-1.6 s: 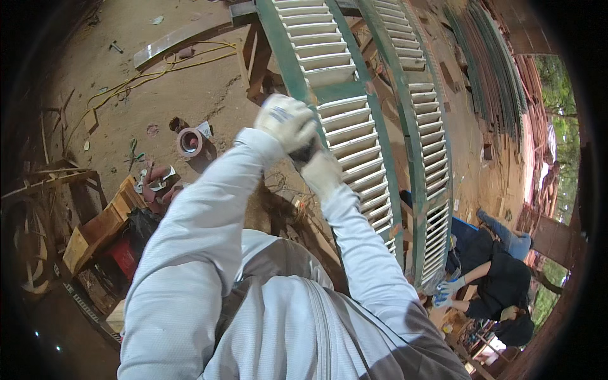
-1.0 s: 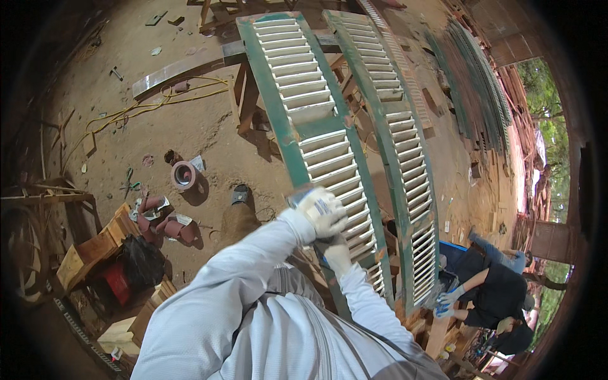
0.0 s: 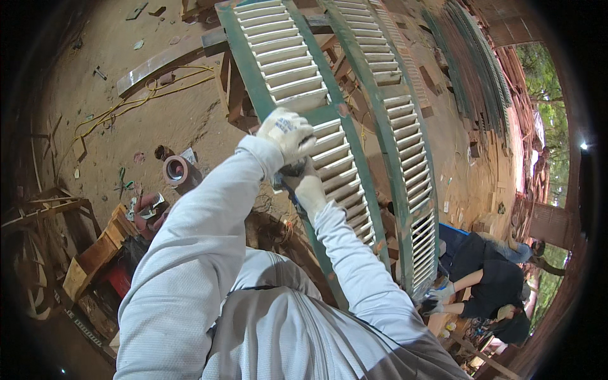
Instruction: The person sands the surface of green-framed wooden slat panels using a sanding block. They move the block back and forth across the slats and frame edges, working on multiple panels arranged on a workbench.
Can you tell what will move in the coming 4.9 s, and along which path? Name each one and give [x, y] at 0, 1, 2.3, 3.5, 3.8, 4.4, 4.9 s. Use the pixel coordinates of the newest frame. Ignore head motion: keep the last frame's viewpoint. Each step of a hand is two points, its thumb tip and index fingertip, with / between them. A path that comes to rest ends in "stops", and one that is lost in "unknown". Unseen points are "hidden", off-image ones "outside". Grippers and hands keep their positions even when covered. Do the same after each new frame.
blue and grey electric sander: [292, 169] [269, 110] [252, 74] [238, 29] [231, 5] [253, 65] [279, 145]
left hand: [311, 141]/[303, 138] [288, 78]/[281, 77] [269, 39]/[262, 40] outside/[245, 3] outside [267, 30]/[260, 33] [304, 124]/[296, 120]
right hand: [279, 174]/[297, 153] [260, 125]/[282, 102] [246, 81]/[261, 71] [231, 38]/[242, 30] [224, 20]/[233, 13] [243, 70]/[257, 63] [278, 165]/[295, 149]

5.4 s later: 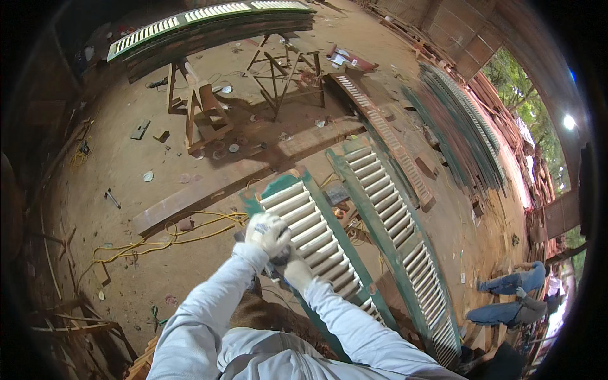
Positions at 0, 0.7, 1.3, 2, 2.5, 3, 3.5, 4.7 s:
blue and grey electric sander: [277, 259] [284, 265] [327, 332] [257, 196] [300, 287] [319, 318] [267, 240] [300, 294]
left hand: [289, 232]/[281, 232] [295, 237]/[287, 237] [347, 327]/[340, 323] [257, 167]/[252, 165] [308, 262]/[300, 260] [351, 329]/[344, 329] [288, 224]/[278, 223] [339, 304]/[329, 303]
right hand: [271, 264]/[283, 246] [277, 269]/[288, 254] [324, 341]/[333, 324] [254, 210]/[256, 203] [289, 292]/[300, 271] [323, 344]/[324, 334] [264, 250]/[265, 243] [310, 321]/[311, 307]

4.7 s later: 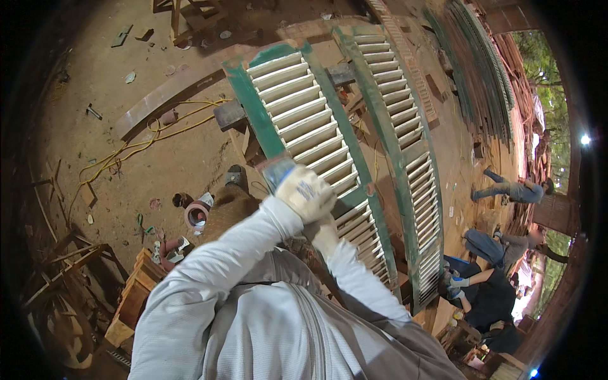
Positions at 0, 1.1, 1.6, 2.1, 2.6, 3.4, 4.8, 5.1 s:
blue and grey electric sander: [288, 182] [271, 159] [233, 72] [281, 172] [305, 216] [238, 95] [345, 204] [336, 210]
left hand: [335, 200]/[322, 198] [307, 155]/[294, 154] [249, 50]/[240, 50] [304, 153]/[294, 150] [341, 240]/[335, 234] [259, 73]/[254, 68] [375, 221]/[378, 214] [363, 229]/[366, 222]
right hand: [298, 219]/[300, 201] [274, 185]/[276, 175] [230, 94]/[238, 86] [270, 183]/[283, 160] [305, 245]/[309, 234] [234, 96]/[237, 96] [342, 194]/[353, 194] [319, 201]/[332, 202]

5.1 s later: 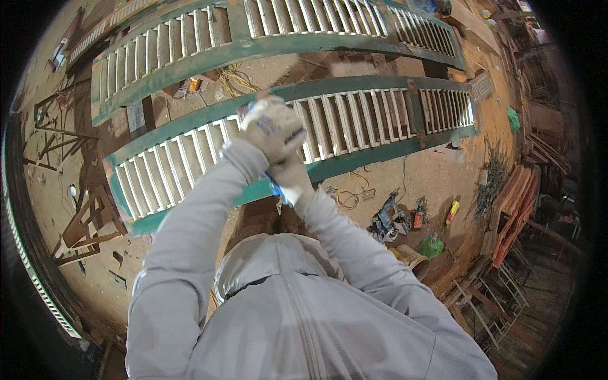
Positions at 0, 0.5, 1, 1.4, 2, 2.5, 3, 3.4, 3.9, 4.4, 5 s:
blue and grey electric sander: [272, 157] [272, 152] [276, 167] [279, 155] [267, 170] [264, 144] [268, 152] [266, 167] [252, 130] [267, 182] [264, 171]
left hand: [300, 137]/[293, 129] [302, 140]/[296, 132] [310, 152]/[299, 148] [308, 132]/[297, 126] [311, 176]/[302, 171] [297, 110]/[284, 108] [294, 119]/[285, 115] [301, 155]/[290, 151] [284, 92]/[276, 87] [312, 196]/[301, 193] [297, 157]/[287, 154]
right hand: [262, 167]/[269, 146] [265, 170]/[275, 147] [274, 184]/[279, 165] [266, 161]/[274, 140] [276, 203]/[279, 185] [255, 143]/[259, 127] [256, 158]/[260, 136] [265, 186]/[264, 168] [244, 131]/[250, 117] [282, 222]/[278, 205] [263, 189]/[263, 173]

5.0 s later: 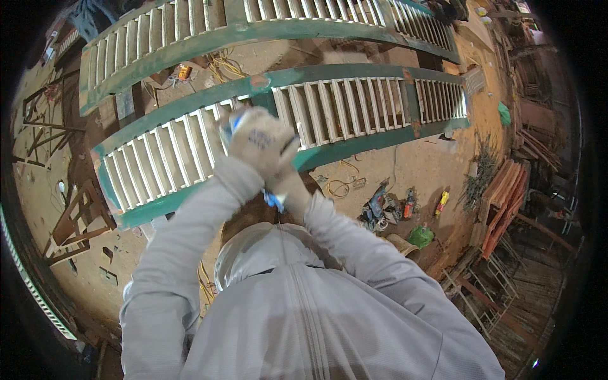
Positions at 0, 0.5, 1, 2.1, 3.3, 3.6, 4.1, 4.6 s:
blue and grey electric sander: [257, 157] [259, 166] [281, 180] [282, 174] [249, 87] [247, 87] [244, 79] [250, 70]
left hand: [291, 141]/[281, 138] [308, 181]/[300, 175] [321, 197]/[317, 182] [331, 197]/[326, 185] [271, 49]/[267, 42] [270, 47]/[266, 39] [260, 47]/[249, 28] [250, 87]/[247, 46]
right hand: [254, 177]/[254, 160] [277, 211]/[273, 198] [305, 216]/[304, 201] [313, 217]/[310, 209] [237, 80]/[246, 63] [234, 80]/[249, 62] [236, 74]/[236, 56] [257, 76]/[260, 59]

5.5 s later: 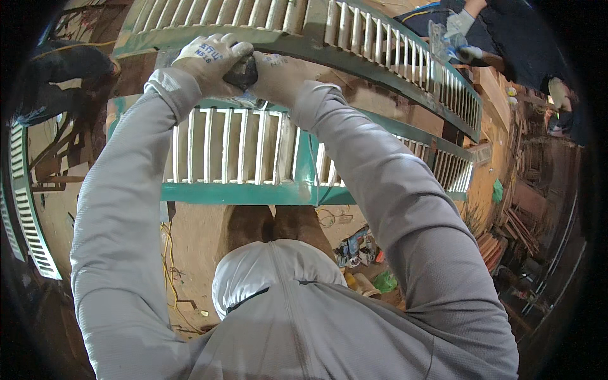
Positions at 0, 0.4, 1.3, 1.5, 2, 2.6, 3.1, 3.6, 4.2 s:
blue and grey electric sander: [243, 78] [300, 83] [180, 78] [137, 85] [165, 82] [287, 85] [243, 82] [166, 80] [109, 97]
left hand: [235, 89]/[249, 46] [308, 87]/[305, 50] [166, 54]/[162, 53] [120, 63]/[120, 59] [149, 56]/[144, 56] [294, 59]/[278, 51] [241, 56]/[228, 56] [145, 60]/[142, 57] [90, 82]/[91, 79]
right hand: [245, 84]/[255, 62] [292, 91]/[305, 65] [184, 85]/[193, 65] [148, 74]/[150, 68] [180, 77]/[190, 73] [287, 93]/[298, 79] [247, 88]/[259, 74] [180, 76]/[187, 71] [121, 86]/[129, 82]

